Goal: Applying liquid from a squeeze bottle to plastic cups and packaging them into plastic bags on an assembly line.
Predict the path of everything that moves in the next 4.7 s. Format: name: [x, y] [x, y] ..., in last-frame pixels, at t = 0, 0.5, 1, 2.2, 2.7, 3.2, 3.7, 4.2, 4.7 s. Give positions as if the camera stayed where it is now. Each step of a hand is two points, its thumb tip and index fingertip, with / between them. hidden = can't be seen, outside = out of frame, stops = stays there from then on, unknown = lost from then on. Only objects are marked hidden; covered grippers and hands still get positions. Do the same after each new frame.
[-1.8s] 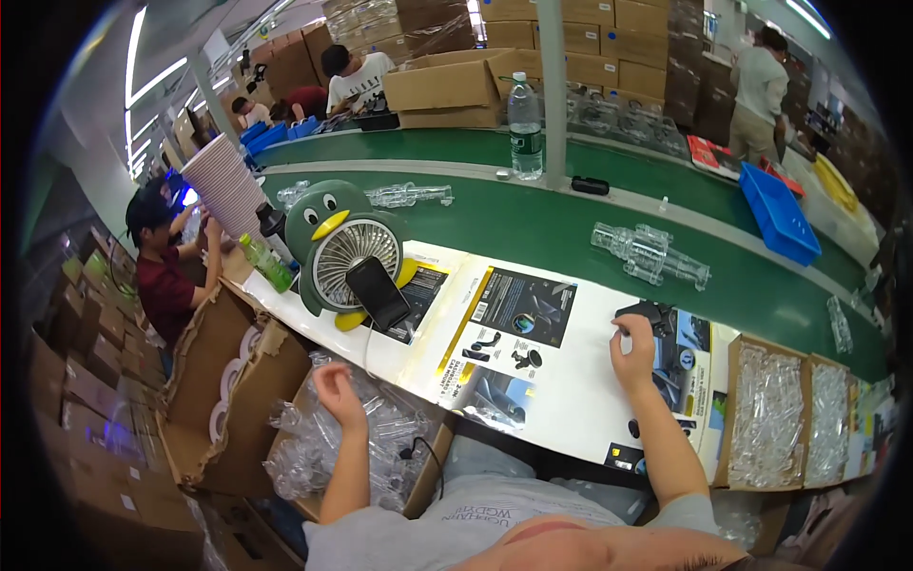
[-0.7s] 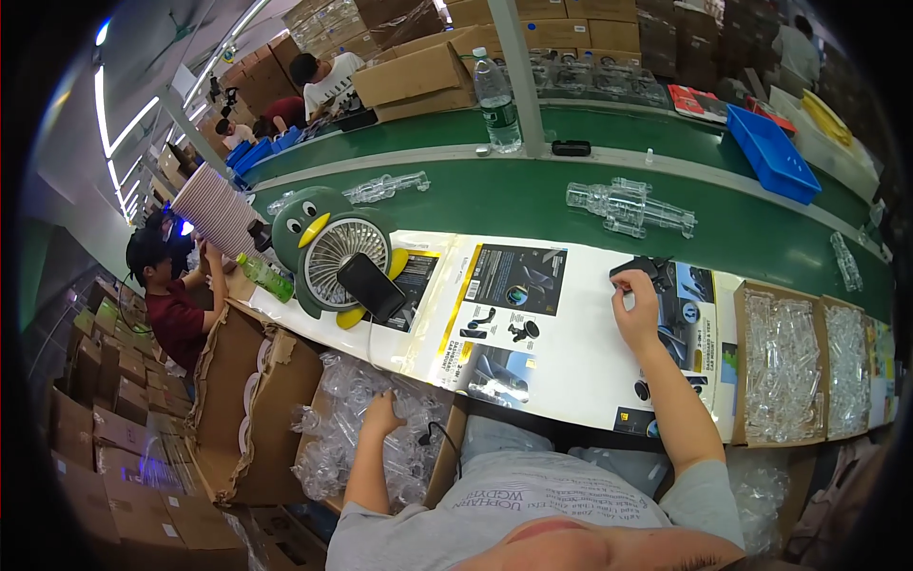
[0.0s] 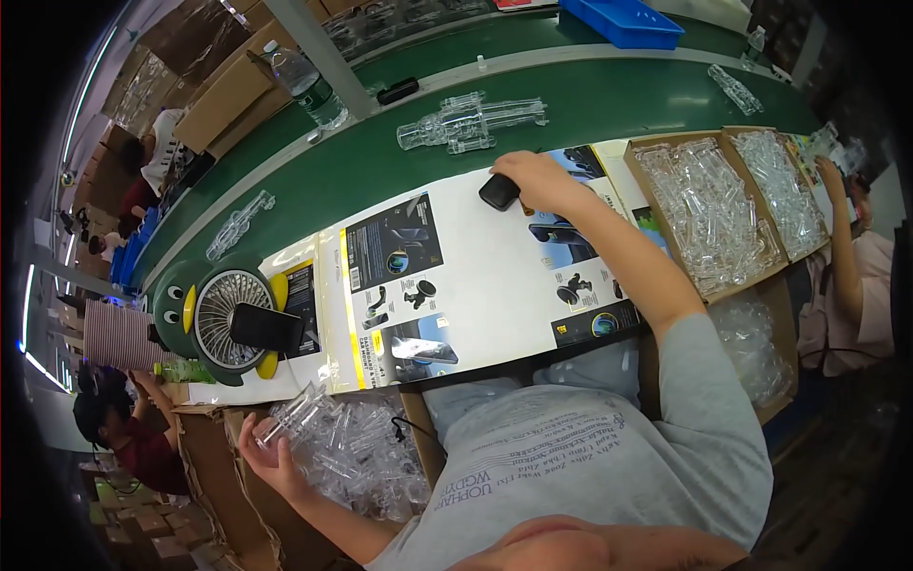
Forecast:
black squeeze bottle: [504, 188] [483, 156] [510, 117] [530, 147] [519, 161] [508, 165] [511, 163] [517, 157] [524, 150]
clear plastic tube piece with round flared rim: [292, 418] [350, 323] [440, 221] [445, 216] [450, 220] stops
left hand: [285, 439]/[254, 417] [311, 324]/[288, 280] [443, 212]/[428, 186] [471, 229]/[449, 196] [477, 230]/[436, 205] stops
right hand: [525, 188]/[498, 170] [494, 176]/[474, 141] [532, 60]/[512, 64] [571, 74]/[542, 103] [561, 81]/[526, 118] [537, 90]/[516, 127] [539, 89]/[519, 123] [544, 85]/[527, 119] [550, 81]/[533, 111]

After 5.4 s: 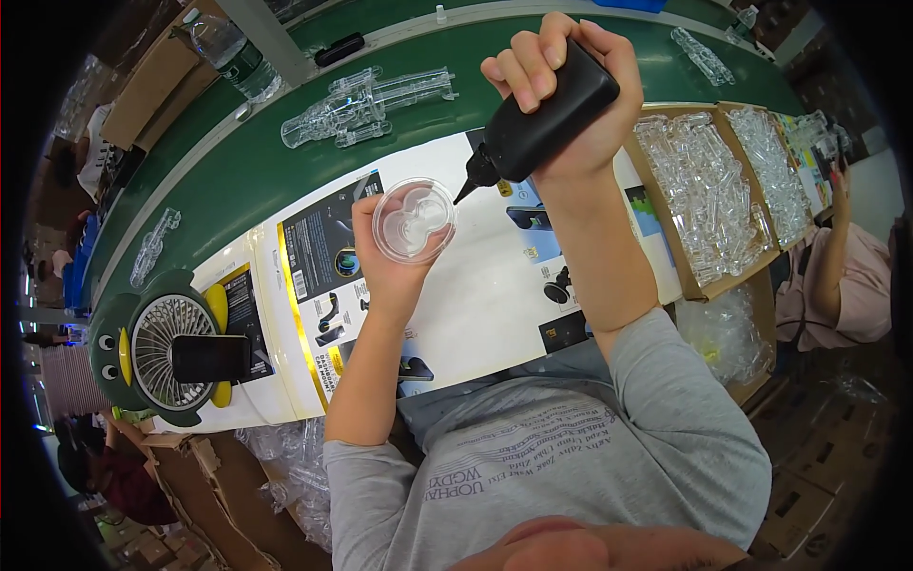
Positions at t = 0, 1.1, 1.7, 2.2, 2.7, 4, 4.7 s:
clear plastic tube piece with round flared rim: [415, 220] [416, 206] [417, 219] [422, 234] [432, 255] [443, 279] [453, 290]
left hand: [452, 229]/[394, 199] [405, 218]/[394, 175] [388, 219]/[395, 184] [397, 227]/[407, 193] [418, 249]/[427, 213] [435, 277]/[444, 236] [439, 273]/[468, 255]
right hand: [601, 22]/[564, 59] [597, 18]/[577, 53] [596, 17]/[577, 54] [595, 16]/[579, 54] [586, 13]/[574, 52] [570, 10]/[570, 59] [561, 12]/[559, 66]

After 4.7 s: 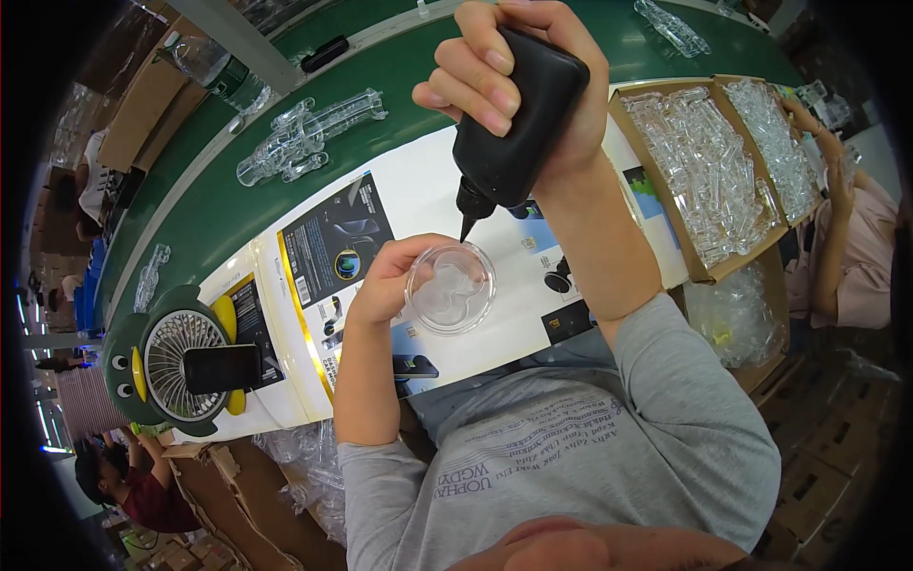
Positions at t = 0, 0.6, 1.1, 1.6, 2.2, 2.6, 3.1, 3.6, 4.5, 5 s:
black squeeze bottle: [518, 121] [507, 138] [494, 154] [487, 163] [492, 168] [499, 101] [404, 154] [430, 146] [432, 173] [432, 173]
clear plastic tube piece with round flared rim: [449, 287] [461, 300] [465, 310] [471, 312] [470, 306] [459, 294] [462, 284] [443, 259] [402, 180] [430, 150]
left hand: [432, 272]/[463, 250] [441, 285]/[470, 263] [450, 292]/[466, 288] [457, 295]/[472, 286] [456, 290]/[474, 275] [448, 271]/[475, 259] [454, 261]/[480, 246] [438, 233]/[464, 221] [370, 192]/[372, 155] [353, 184]/[367, 160]
right hand: outside/[524, 51] outside/[508, 65] [469, 13]/[485, 89] [454, 36]/[464, 126] [471, 35]/[476, 136] outside/[483, 52] [385, 170]/[397, 156] [408, 191]/[394, 178] [418, 219]/[408, 164] [427, 199]/[431, 147]

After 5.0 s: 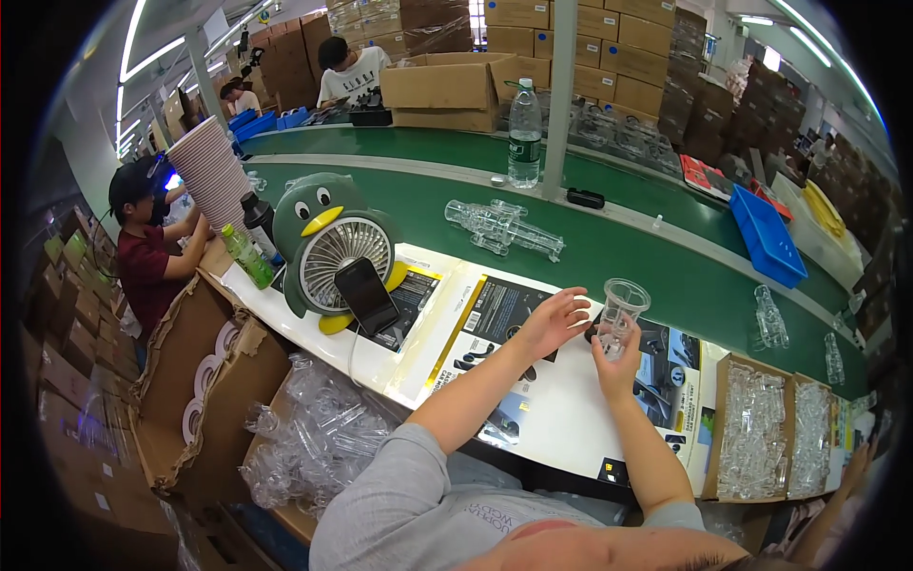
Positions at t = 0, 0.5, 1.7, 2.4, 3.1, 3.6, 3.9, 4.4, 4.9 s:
clear plastic tube piece with round flared rim: [619, 315] [618, 315] [613, 317] [611, 318] [723, 275] [750, 301] [737, 290] [642, 313] [601, 341]
clear plastic body with side tubes: [770, 317] [770, 317] [770, 317] [770, 317] [770, 317] [781, 314] [770, 307] [682, 287] [641, 304]
left hand: [569, 296]/[584, 291] [564, 297]/[578, 295] [566, 297]/[579, 296] [566, 299]/[579, 296] [538, 281]/[553, 279] [540, 285]/[555, 281] [543, 285]/[557, 282] [550, 287]/[564, 284] [536, 283]/[556, 286]
right hand: [595, 341]/[620, 315] [594, 342]/[620, 315] [590, 343]/[613, 318] [590, 345]/[612, 318] [708, 270]/[707, 275] [764, 298]/[763, 303] [752, 286]/[749, 293] [642, 321]/[634, 309] [582, 356]/[595, 339]

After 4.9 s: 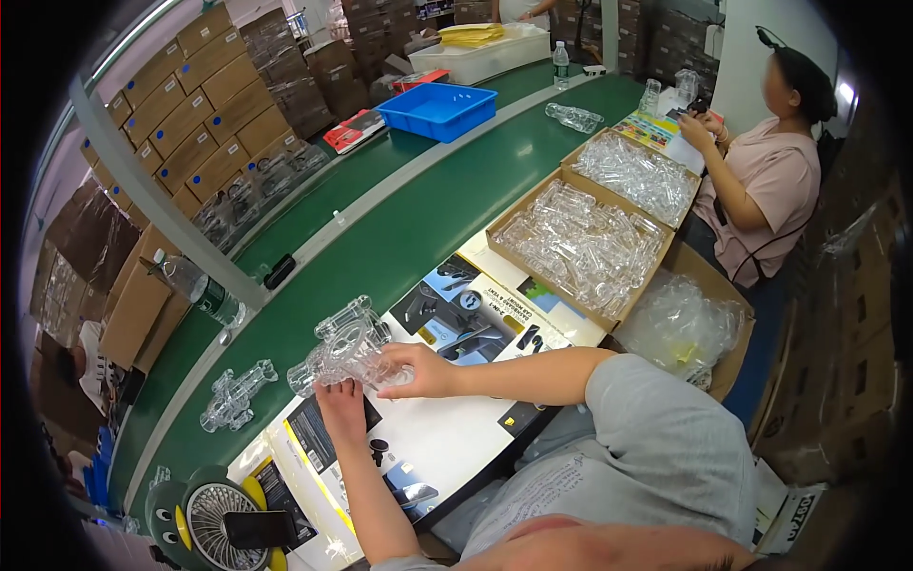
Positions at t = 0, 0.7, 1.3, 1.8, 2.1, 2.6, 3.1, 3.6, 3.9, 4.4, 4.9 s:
clear plastic tube piece with round flared rim: [382, 370] [373, 402] [376, 439] [386, 407] [386, 412] [386, 412] [384, 412] [392, 430] [397, 436] [390, 423] [384, 409]
clear plastic body with side tubes: [340, 350] [337, 377] [294, 418] [291, 423] [291, 423] [293, 421] [295, 416] [326, 453] [335, 427] [356, 414] [320, 454]
left hand: [310, 385]/[325, 364] [302, 396]/[319, 369] [266, 430]/[270, 399] [253, 425]/[264, 401] [252, 424]/[262, 398] [254, 424]/[264, 394] [254, 419]/[264, 389] [354, 464]/[284, 404] [358, 418]/[298, 389] [394, 403]/[331, 380] [301, 492]/[256, 453]
right hand: [384, 399]/[378, 373] [396, 411]/[368, 397] [406, 420]/[380, 415] [391, 407]/[401, 417] [391, 412]/[404, 420] [391, 413]/[405, 420] [396, 424]/[394, 413] [412, 447]/[379, 411] [408, 452]/[379, 421] [401, 452]/[375, 423] [395, 409]/[371, 386]

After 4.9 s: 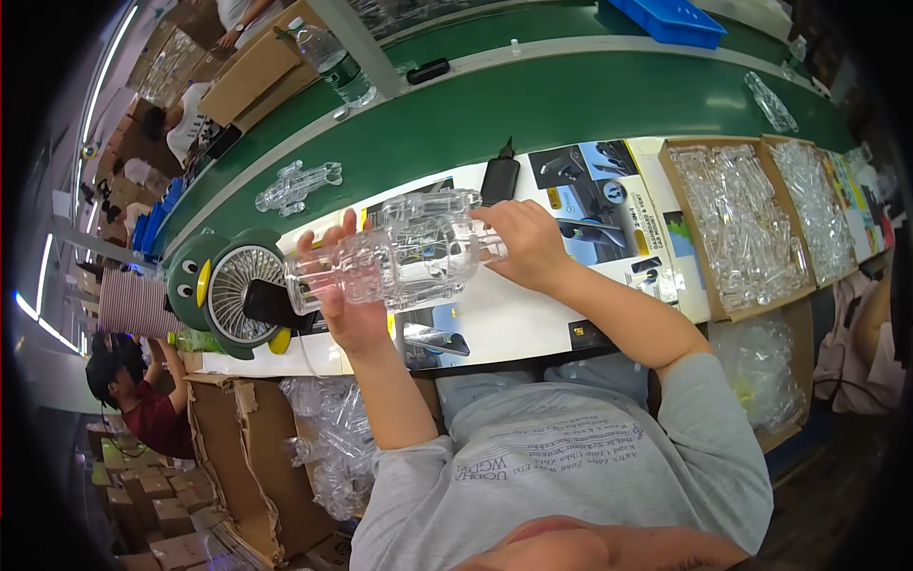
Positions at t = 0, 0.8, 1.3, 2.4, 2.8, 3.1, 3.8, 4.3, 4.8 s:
clear plastic tube piece with round flared rim: [475, 246] [496, 290] [498, 285] [489, 288] [491, 292] [492, 292] [528, 241] [564, 179] [615, 99]
clear plastic body with side tubes: [382, 260] [412, 208] [409, 209] [441, 231] [451, 224] [448, 218] [496, 147] [507, 81] [556, 101]
left hand: [338, 290]/[314, 231] [374, 231]/[345, 193] [387, 233]/[366, 200] [453, 254]/[395, 193] [457, 255]/[403, 197] [450, 262]/[387, 196] [421, 291]/[405, 278] [441, 339]/[437, 334] [432, 344]/[433, 338]
right hand: [483, 251]/[475, 216] [482, 293]/[448, 283] [481, 277]/[451, 282] [472, 301]/[459, 268] [473, 300]/[463, 272] [481, 296]/[471, 265] [492, 266]/[493, 211] [543, 153]/[540, 143] [608, 119]/[604, 86]

